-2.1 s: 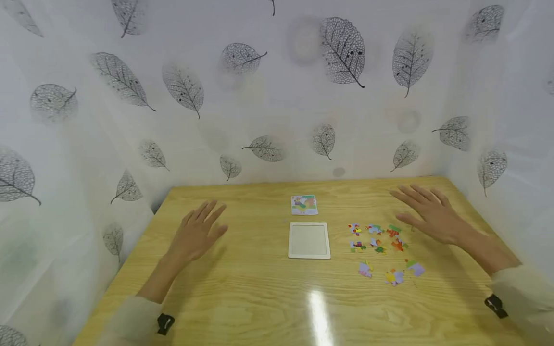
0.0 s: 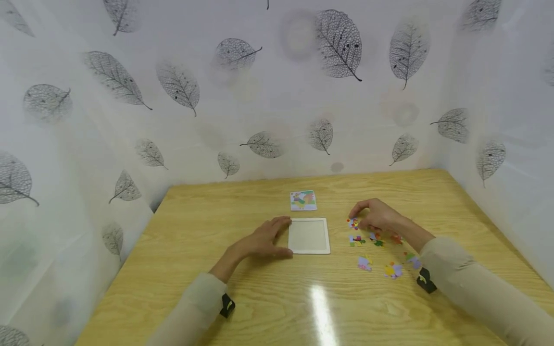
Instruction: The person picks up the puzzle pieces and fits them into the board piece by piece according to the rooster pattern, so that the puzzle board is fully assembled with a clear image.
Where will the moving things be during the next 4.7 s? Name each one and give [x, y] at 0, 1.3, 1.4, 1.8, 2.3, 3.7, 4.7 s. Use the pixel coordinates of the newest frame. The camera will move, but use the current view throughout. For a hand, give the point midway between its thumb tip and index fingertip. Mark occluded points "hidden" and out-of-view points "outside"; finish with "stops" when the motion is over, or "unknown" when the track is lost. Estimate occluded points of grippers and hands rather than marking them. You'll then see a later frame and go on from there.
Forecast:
lilac puzzle piece with rooster head: [353, 224] [325, 226] [319, 228] [308, 232] [303, 229] [298, 227] [298, 227]
right hand: [355, 224] [328, 226] [323, 228] [309, 232] [305, 230] [320, 210] [371, 218]

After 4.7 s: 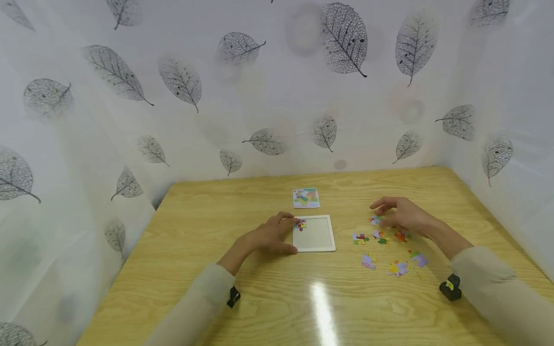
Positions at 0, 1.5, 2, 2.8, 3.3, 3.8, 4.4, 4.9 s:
lilac and teal puzzle piece: [377, 220] [349, 216] [329, 219] [313, 225] stops
right hand: [375, 216] [349, 217] [331, 219] [315, 225] [312, 225] [312, 225] [312, 224] [329, 212]

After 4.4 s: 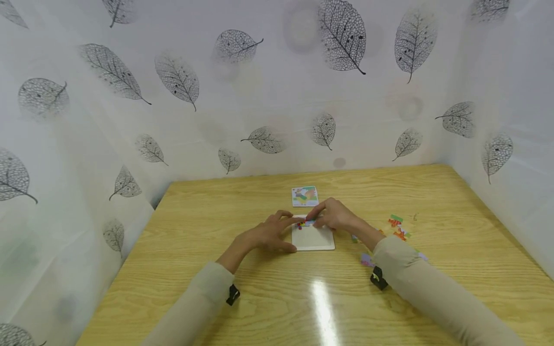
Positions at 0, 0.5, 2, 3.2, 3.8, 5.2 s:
green and red corner puzzle piece: [396, 220] [396, 220] [394, 220] [368, 218] [339, 218] [321, 222]
right hand: [311, 223] [328, 211] [393, 219] [368, 217] [338, 218] [322, 222]

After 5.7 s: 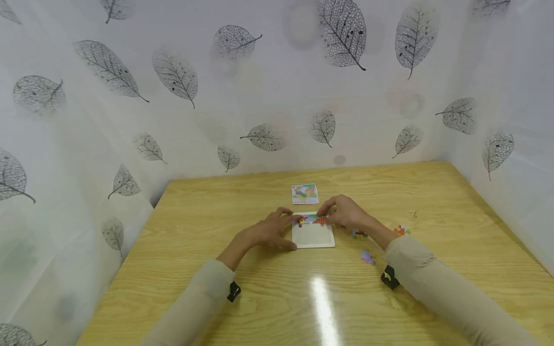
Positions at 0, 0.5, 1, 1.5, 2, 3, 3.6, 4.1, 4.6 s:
lilac, maroon and green puzzle piece: [357, 234] [357, 234] [357, 234] [357, 234] [358, 232] [353, 231] [326, 223] [307, 227] [301, 229]
right hand: [322, 220] [322, 219] [336, 214] [352, 221] [356, 232] [353, 233] [327, 224] [309, 229] [302, 230]

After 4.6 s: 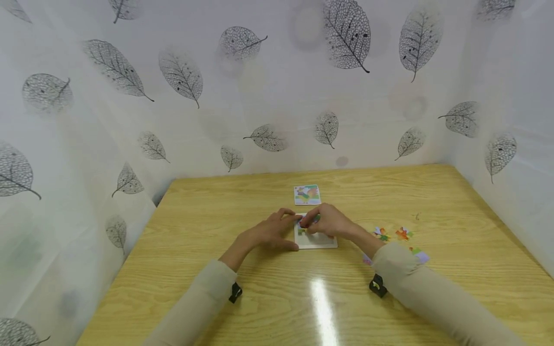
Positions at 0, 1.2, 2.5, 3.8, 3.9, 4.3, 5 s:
green multicolored puzzle piece: [382, 234] [382, 234] [382, 234] [381, 235] [381, 235] [373, 232] [342, 225]
right hand: [304, 231] [305, 231] [372, 223] [382, 238] [382, 238] [372, 233] [342, 226]

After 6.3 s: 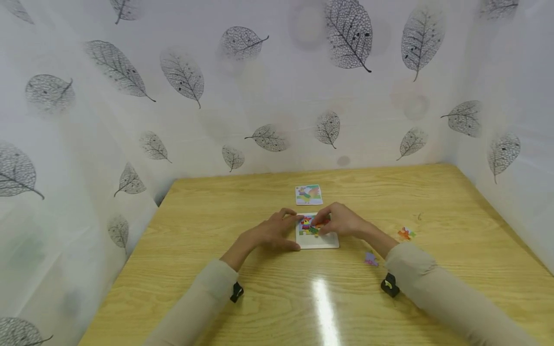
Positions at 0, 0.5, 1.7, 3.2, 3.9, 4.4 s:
right hand: [316, 231] [315, 231] [330, 225] [409, 230] [405, 233] [401, 233]

